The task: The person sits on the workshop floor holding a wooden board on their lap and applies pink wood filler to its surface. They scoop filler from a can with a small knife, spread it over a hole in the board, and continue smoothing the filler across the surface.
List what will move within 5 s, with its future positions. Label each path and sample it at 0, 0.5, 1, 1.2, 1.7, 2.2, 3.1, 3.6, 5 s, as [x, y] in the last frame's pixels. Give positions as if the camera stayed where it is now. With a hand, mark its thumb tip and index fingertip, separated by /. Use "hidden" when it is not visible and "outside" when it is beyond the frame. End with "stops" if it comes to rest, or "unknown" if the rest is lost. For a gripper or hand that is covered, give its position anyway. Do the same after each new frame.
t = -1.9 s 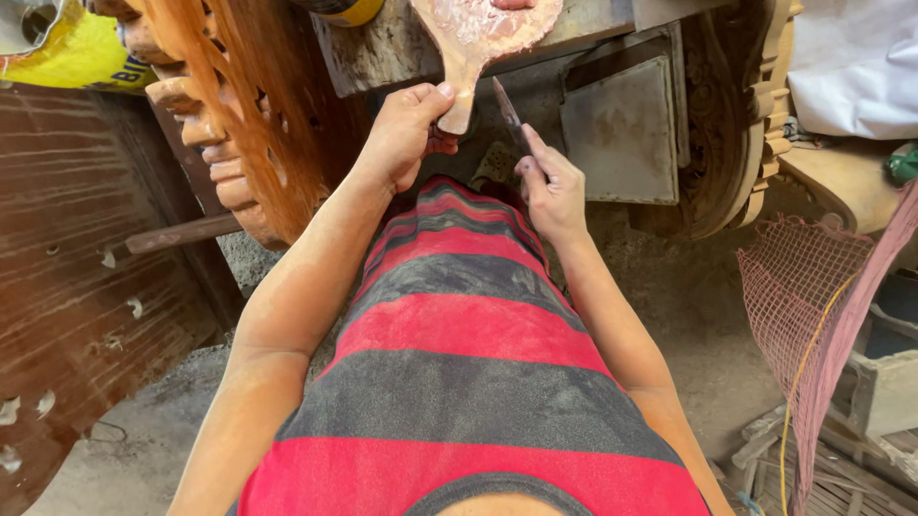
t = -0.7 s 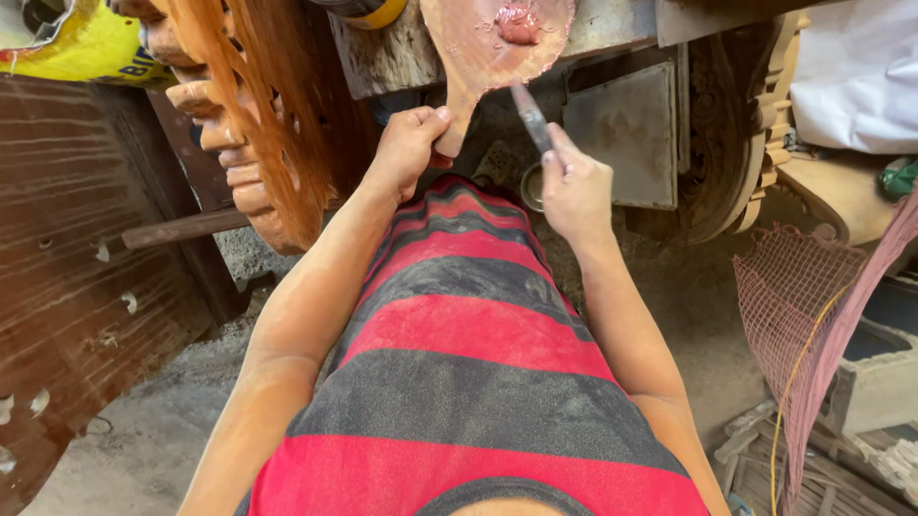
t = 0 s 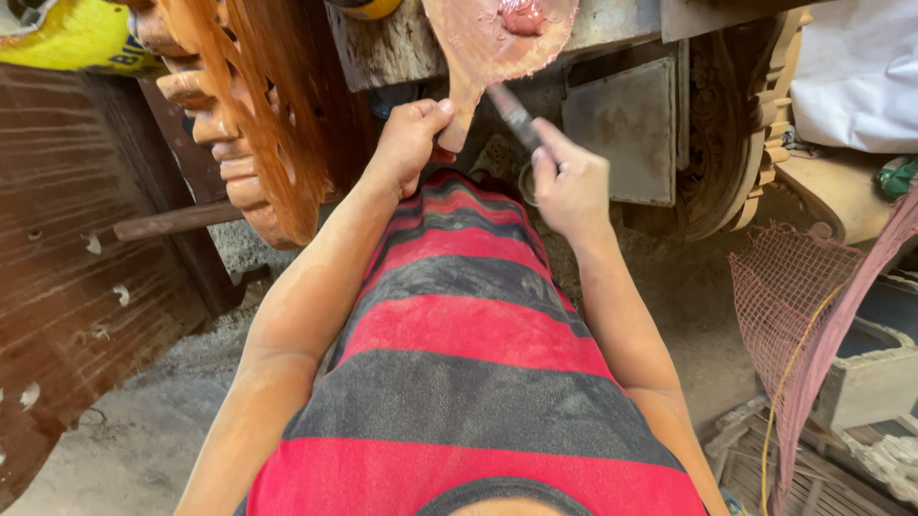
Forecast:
wooden mixing paddle: [496, 23] [495, 24] [495, 30] [495, 25] [514, 11] outside stops
small metal knife: [516, 118] [548, 105] [561, 80] [566, 83] [570, 108] [563, 124] [548, 122] [541, 120] hidden
yellow filler can: [360, 6] [360, 6] [360, 6] [360, 6] [360, 6] [360, 6] [360, 6] outside outside
left hand: [449, 102]/[453, 128] [444, 103]/[450, 126] [440, 106]/[445, 125] [441, 108]/[441, 94] [462, 115]/[449, 76] outside outside outside [441, 91]/outside
right hand: [542, 149]/[538, 120] [569, 138]/[567, 108] [574, 123]/[572, 88] [582, 138]/[582, 92] [576, 151]/[585, 114] [567, 160]/[577, 130] [549, 146]/[553, 117] [544, 145]/[547, 115] [508, 78]/[479, 54]

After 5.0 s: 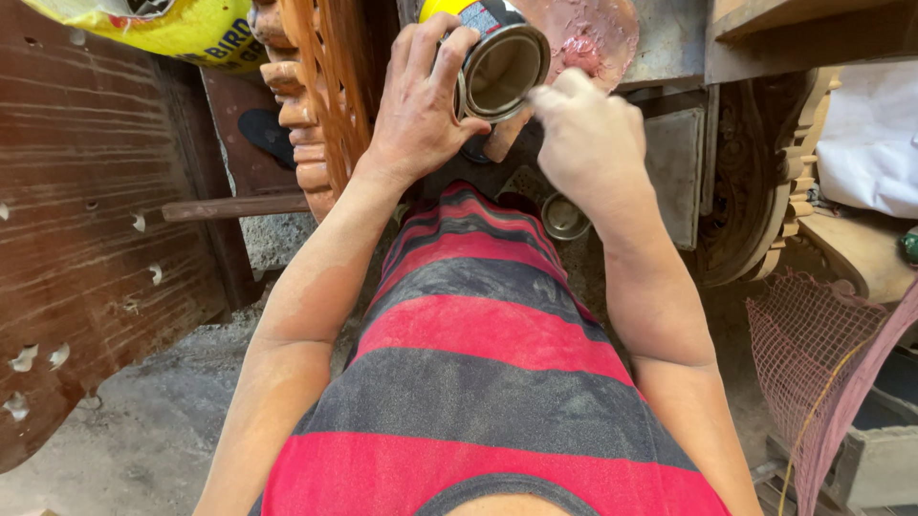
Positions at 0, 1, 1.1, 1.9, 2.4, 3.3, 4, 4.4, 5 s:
small metal knife: hidden hidden [520, 111] [526, 97] [513, 110] [544, 101] [535, 119] [526, 113] [530, 112]
left hand: [485, 128]/[475, 30] [485, 133]/[476, 36] [485, 137]/[476, 39] [486, 140]/[482, 44] [482, 139]/[495, 48] [476, 131]/[453, 22] [473, 131]/[453, 21] [467, 131]/[452, 13] [460, 123]/[456, 14]
right hand: [547, 123]/[524, 100] [546, 124]/[533, 112] [553, 132]/[544, 123] [558, 121]/[552, 100] [526, 124]/[534, 104] [545, 130]/[557, 100] [533, 158]/[532, 120] [538, 135]/[533, 139] [531, 149]/[527, 111]

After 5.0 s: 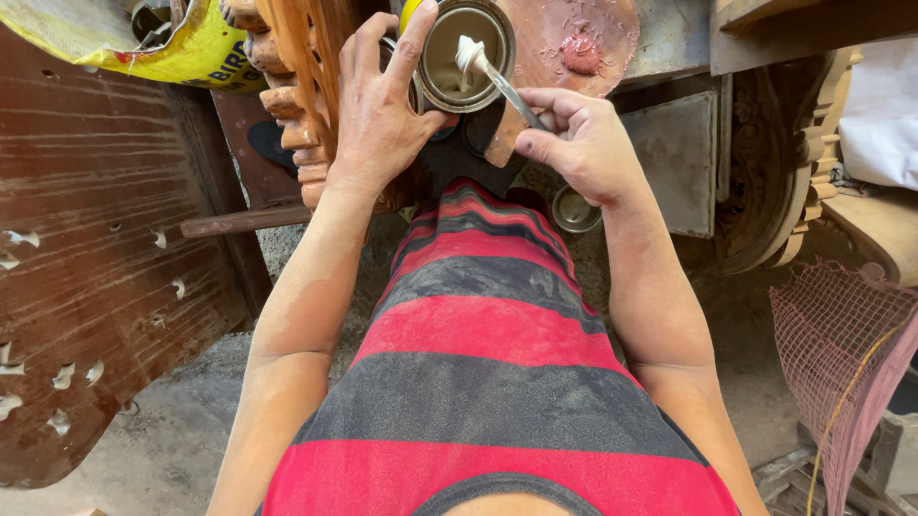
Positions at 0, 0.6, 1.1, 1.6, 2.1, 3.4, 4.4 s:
small metal knife: [516, 100] [518, 100] [540, 92] [572, 106] [552, 106] [572, 99] [507, 64]
left hand: [448, 117]/[430, 7] [439, 121]/[433, 16] [448, 121]/[435, 21] [444, 114]/[426, 18] [437, 117]/[416, 13] [438, 109]/[419, 17] [456, 116]/[447, 28]
right hand: [520, 138]/[513, 99] [538, 135]/[516, 110] [535, 136]/[527, 106] [570, 135]/[580, 100] [562, 151]/[565, 110] [591, 145]/[586, 102] [543, 83]/[539, 72]

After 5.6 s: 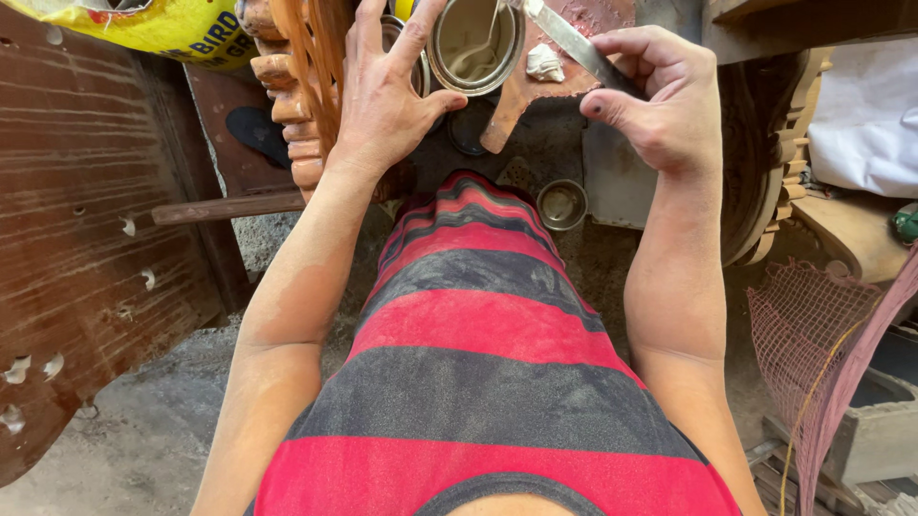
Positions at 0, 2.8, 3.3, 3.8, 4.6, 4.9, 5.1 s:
wooden mixing paddle: [565, 34] [565, 34] [565, 34] [565, 34] [427, 62] [173, 161] [145, 294]
small metal knife: [581, 50] [490, 120] [463, 116] [463, 116] [473, 158] [279, 218] [218, 299]
yellow filler can: [468, 39] hidden hidden hidden hidden hidden [151, 89]
round metal can lid: [403, 57] hidden hidden hidden hidden hidden [75, 116]
right hand: [582, 103]/[596, 53] [499, 146]/[496, 118] [477, 142]/[471, 114] [478, 142]/[470, 114] [507, 187]/[493, 162] [318, 233]/[287, 218] [241, 294]/[214, 295]

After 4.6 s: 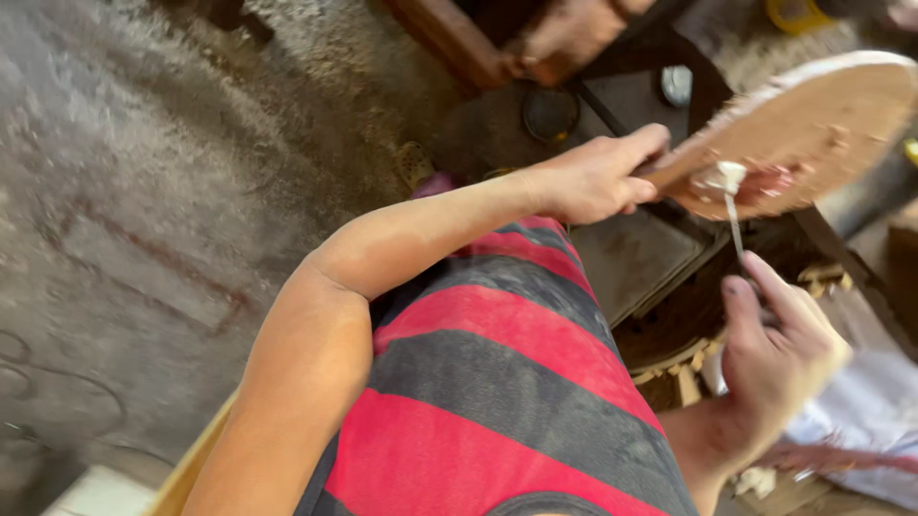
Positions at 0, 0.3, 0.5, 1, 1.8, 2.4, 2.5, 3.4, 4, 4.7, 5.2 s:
wooden mixing paddle: [789, 138] outside [367, 10] [228, 110] [167, 176] [88, 191] [89, 193] outside outside outside outside
small metal knife: [737, 238] [621, 138] [420, 113] [271, 66] [211, 183] [116, 203] [101, 206] outside outside outside outside
left hand: [646, 193]/[649, 166] [511, 149]/[515, 102] [385, 138]/[362, 119] [300, 177]/[287, 173] [257, 209]/[235, 199] [181, 224]/[169, 223] [175, 220]/[170, 221] outside outside outside outside
right hand: [736, 283]/[755, 260] [640, 188]/[644, 153] [454, 136]/[434, 110] [315, 69]/[281, 53] [241, 155]/[207, 167] [105, 160]/[74, 164] [113, 170]/[86, 181] outside outside outside outside

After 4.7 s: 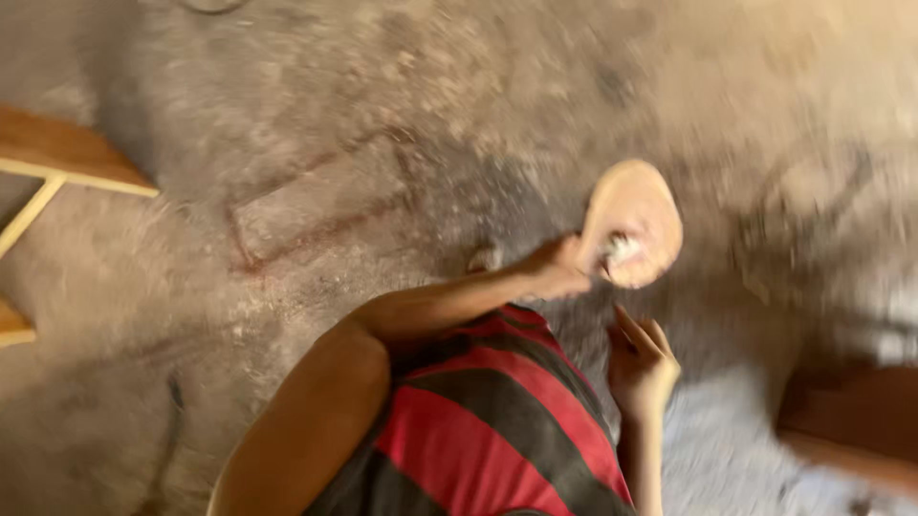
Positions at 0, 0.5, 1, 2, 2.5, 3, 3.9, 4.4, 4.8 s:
wooden mixing paddle: [633, 225] [822, 80] outside outside outside outside outside outside outside
small metal knife: [620, 310] [864, 144] outside outside outside outside outside outside outside
left hand: [583, 282]/[585, 267] [764, 148]/[770, 123] outside outside outside outside outside outside outside
right hand: [624, 328]/[624, 308] [855, 168]/[864, 151] outside outside outside outside outside outside outside

